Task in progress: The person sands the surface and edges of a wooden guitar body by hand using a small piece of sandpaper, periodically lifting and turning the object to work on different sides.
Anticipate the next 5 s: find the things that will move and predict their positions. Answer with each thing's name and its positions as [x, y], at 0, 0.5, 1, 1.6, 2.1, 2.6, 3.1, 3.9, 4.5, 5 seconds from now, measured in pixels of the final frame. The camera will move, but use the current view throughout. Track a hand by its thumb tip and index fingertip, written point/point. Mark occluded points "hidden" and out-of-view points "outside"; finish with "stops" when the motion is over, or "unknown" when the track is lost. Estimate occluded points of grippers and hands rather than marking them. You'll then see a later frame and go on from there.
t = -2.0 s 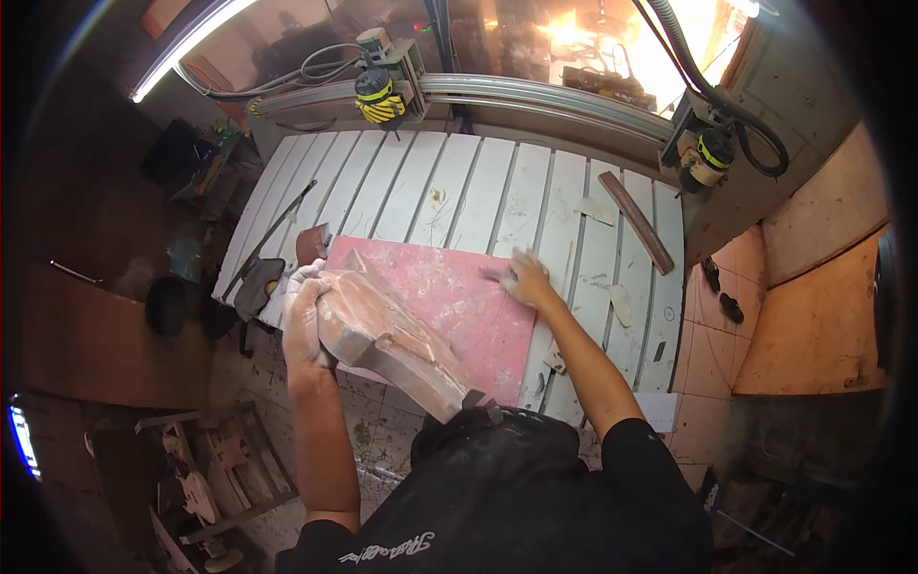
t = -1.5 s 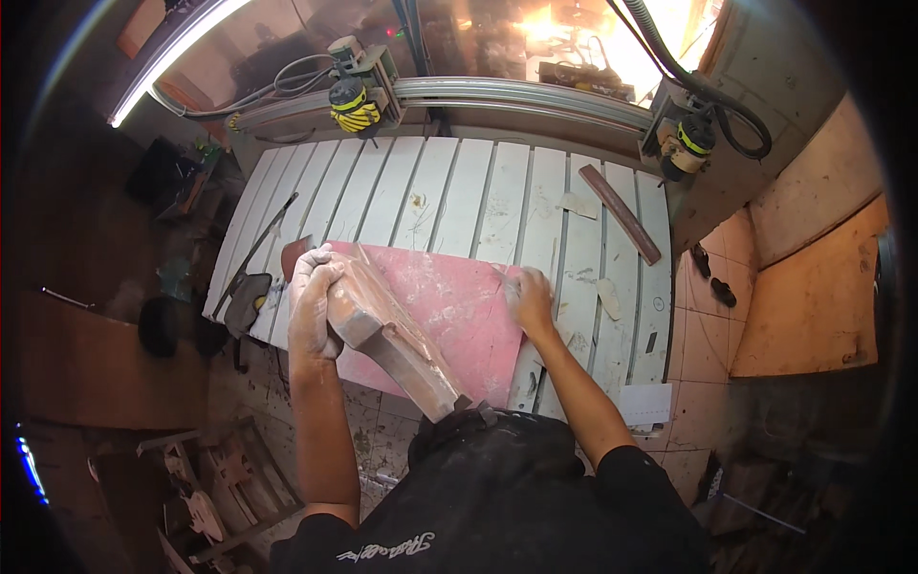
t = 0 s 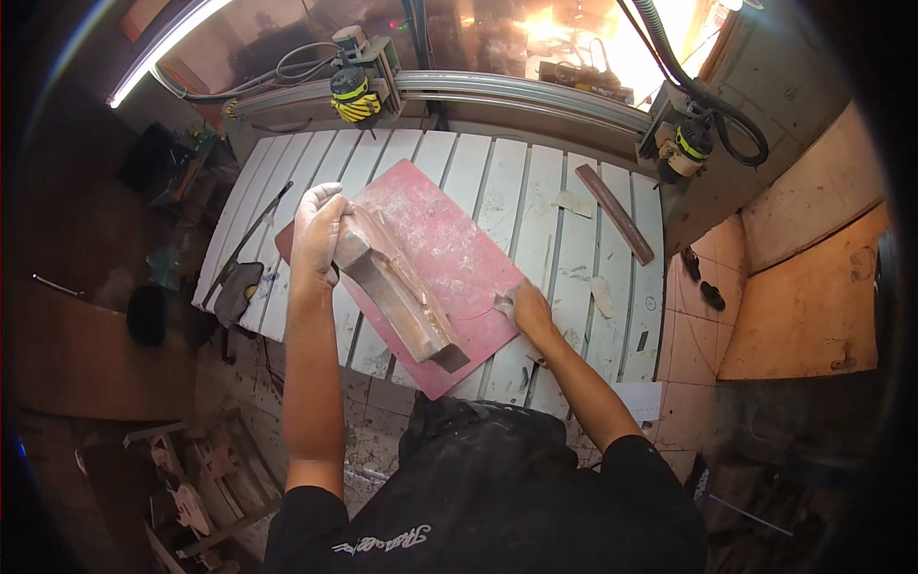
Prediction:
wooden guitar body: [394, 287] [406, 284] [395, 275] [380, 266] [387, 269] [395, 275] [400, 278] stops
pink mat: [433, 273] [439, 270] [425, 253] stops
small folded piece of sandpaper: [503, 303] [513, 303] [471, 327] [461, 326] [462, 334] [452, 319] [456, 303] [461, 322] [451, 308] [466, 339]
left hand: [344, 199]/[341, 185] [359, 205]/[356, 187] [371, 230]/[349, 202] [385, 244]/[346, 215] [379, 243]/[345, 216] [373, 244]/[343, 218] [383, 237]/[352, 210] stops
right hand: [500, 303]/[508, 301] [502, 304]/[514, 298] [447, 334]/[460, 332] [443, 330]/[461, 327] [443, 332]/[462, 331] [439, 332]/[459, 331] [442, 322]/[461, 321] [442, 327]/[458, 324] [435, 318]/[453, 316] [444, 337]/[460, 334]

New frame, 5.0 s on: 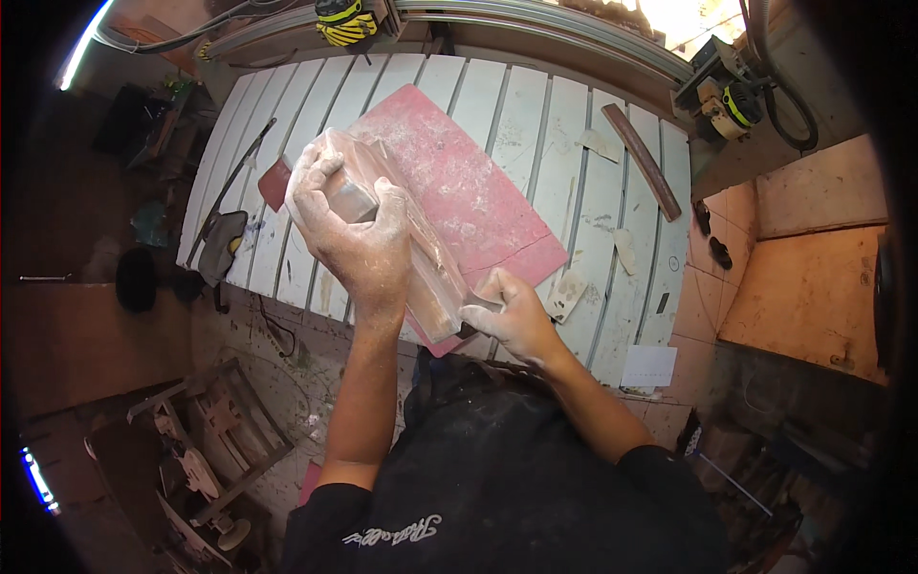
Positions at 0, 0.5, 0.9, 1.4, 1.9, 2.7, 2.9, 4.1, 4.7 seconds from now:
wooden guitar body: [409, 237] [414, 240] [381, 198] [381, 198] [381, 198] [381, 198] [381, 198] [400, 232] [402, 239]
small folded piece of sandpaper: [482, 303] [483, 233] [522, 232] [497, 247] [496, 244] [504, 249] [508, 248] [467, 280] [475, 288]
left hand: [377, 188]/[338, 156] [383, 177]/[367, 154] [503, 246]/[487, 209] [474, 257]/[479, 230] [473, 260]/[488, 222] [478, 254]/[470, 245] [477, 255]/[470, 248] [385, 190]/[365, 163] [378, 190]/[359, 165]
right hand: [457, 301]/[475, 296] [469, 233]/[483, 235] [538, 216]/[529, 210] [518, 243]/[492, 220] [515, 255]/[490, 219] [503, 254]/[496, 223] [497, 255]/[491, 231] [454, 288]/[470, 289] [457, 299]/[471, 300]

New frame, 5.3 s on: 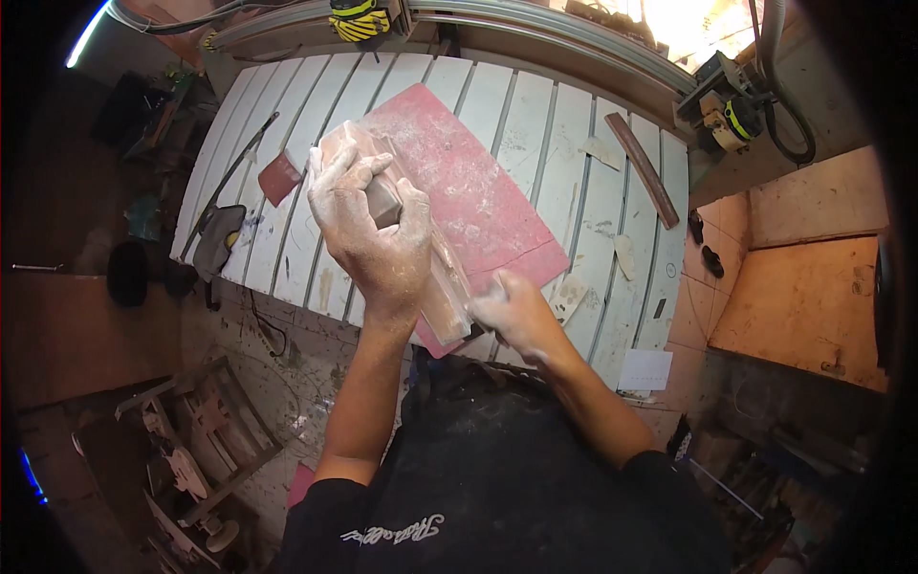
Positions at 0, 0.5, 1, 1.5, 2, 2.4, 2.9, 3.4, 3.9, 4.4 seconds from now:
wooden guitar body: [416, 237] [421, 237] [410, 228] [400, 224] [396, 223] [398, 220] [390, 220] [385, 215] [395, 212] [405, 212]
small folded piece of sandpaper: [485, 293] [469, 269] [444, 232] [433, 234] [443, 241] [426, 212] [438, 236] [414, 204] [428, 201] [459, 238]
left hand: [402, 186]/[386, 159] [398, 182]/[385, 158] [384, 183]/[374, 170] [368, 190]/[367, 177] [360, 192]/[369, 169] [369, 189]/[378, 171] [355, 192]/[361, 175] [357, 188]/[360, 170] [372, 179]/[375, 159] [373, 180]/[376, 157]
right hand: [466, 293]/[481, 295] [455, 277]/[466, 273] [428, 249]/[440, 246] [409, 245]/[426, 243] [416, 241]/[432, 240] [405, 217]/[416, 214] [409, 237]/[421, 233] [398, 217]/[411, 215] [406, 208]/[420, 208] [444, 250]/[457, 252]

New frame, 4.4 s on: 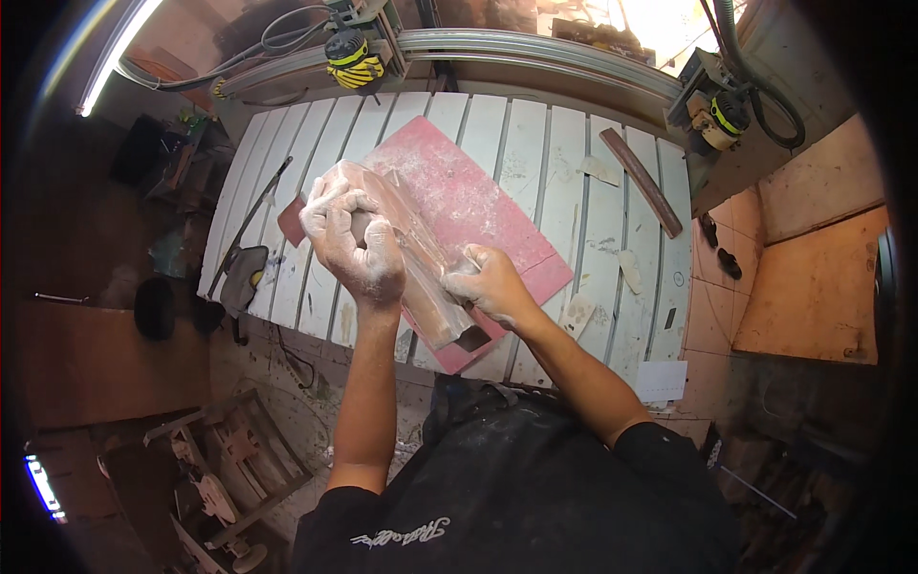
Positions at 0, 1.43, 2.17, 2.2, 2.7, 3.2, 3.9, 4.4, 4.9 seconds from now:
small folded piece of sandpaper: [460, 270] [497, 283] [487, 302] [485, 301] [472, 287] [468, 282] [486, 302] [483, 306] [476, 275]
left hand: [373, 226]/[373, 206] [381, 219]/[373, 202] [387, 211]/[376, 196] [388, 212]/[378, 197] [381, 220]/[375, 205] [379, 217]/[374, 204] [389, 215]/[385, 201] [379, 218]/[376, 205] [385, 212]/[380, 199]
right hand: [448, 282]/[460, 283] [480, 293]/[489, 292] [467, 313]/[481, 302] [465, 312]/[478, 301] [451, 295]/[470, 288] [452, 300]/[469, 292] [463, 311]/[488, 304] [462, 315]/[481, 307] [458, 296]/[477, 289]

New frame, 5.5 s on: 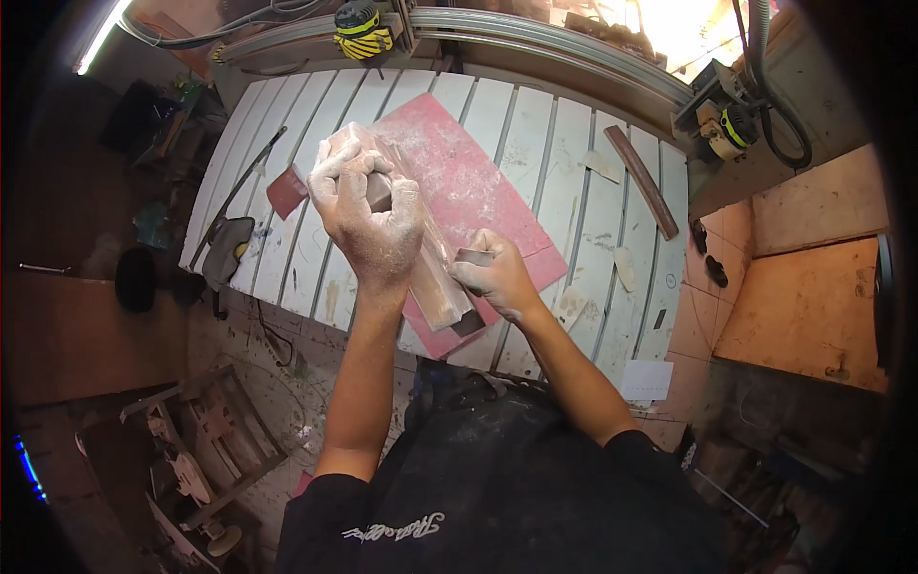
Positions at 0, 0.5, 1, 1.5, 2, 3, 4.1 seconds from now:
wooden guitar body: [419, 238] [409, 234] [405, 229] [398, 236] [395, 234] [387, 235] [390, 223]
small folded piece of sandpaper: [473, 257] [480, 294] [452, 260] [469, 274] [442, 252] [485, 298] [426, 299]
left hand: [385, 188]/[385, 173] [384, 192]/[376, 175] [371, 194]/[365, 181] [361, 198]/[353, 178] [357, 199]/[336, 173] [373, 221]/[336, 210] [343, 162]/[363, 165]
right hand: [453, 279]/[471, 274] [454, 296]/[474, 291] [431, 270]/[449, 263] [446, 302]/[451, 271] [416, 276]/[433, 239] [467, 304]/[462, 287] [406, 285]/[411, 282]

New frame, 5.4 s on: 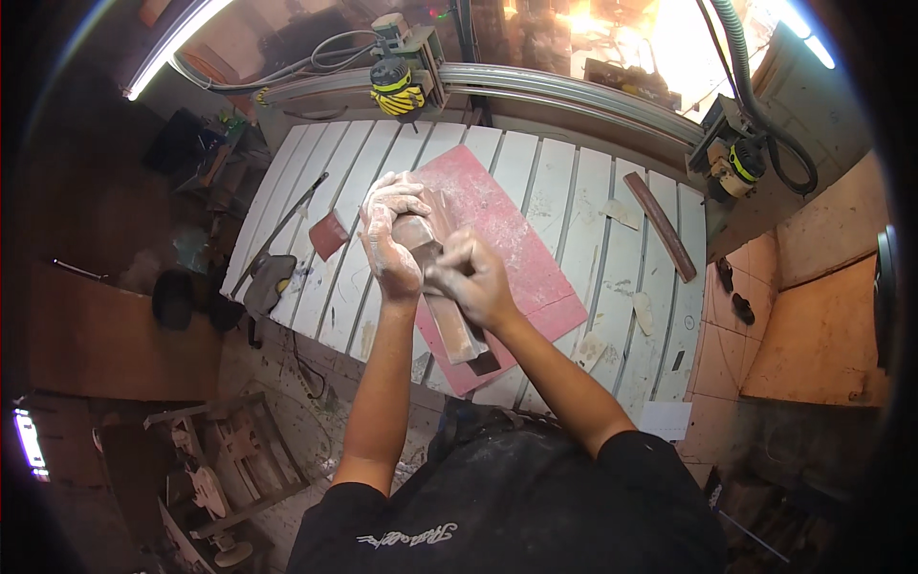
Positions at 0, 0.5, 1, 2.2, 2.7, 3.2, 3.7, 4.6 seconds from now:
small folded piece of sandpaper: [442, 277] [459, 343] [447, 279] [518, 355] [509, 333] [403, 213] [416, 235] [412, 263]
left hand: [379, 216]/[418, 212] [367, 219]/[413, 215] [389, 212]/[431, 209] [437, 243]/[399, 226] [468, 349]/[420, 308] [380, 208]/[393, 182] [378, 214]/[387, 186] [349, 222]/[357, 200]
right hand: [426, 276]/[441, 271] [452, 334]/[465, 331] [434, 274]/[449, 274] [515, 343]/[519, 345] [508, 322]/[505, 324] [409, 201]/[411, 203] [408, 220]/[416, 223] [410, 248]/[413, 253]

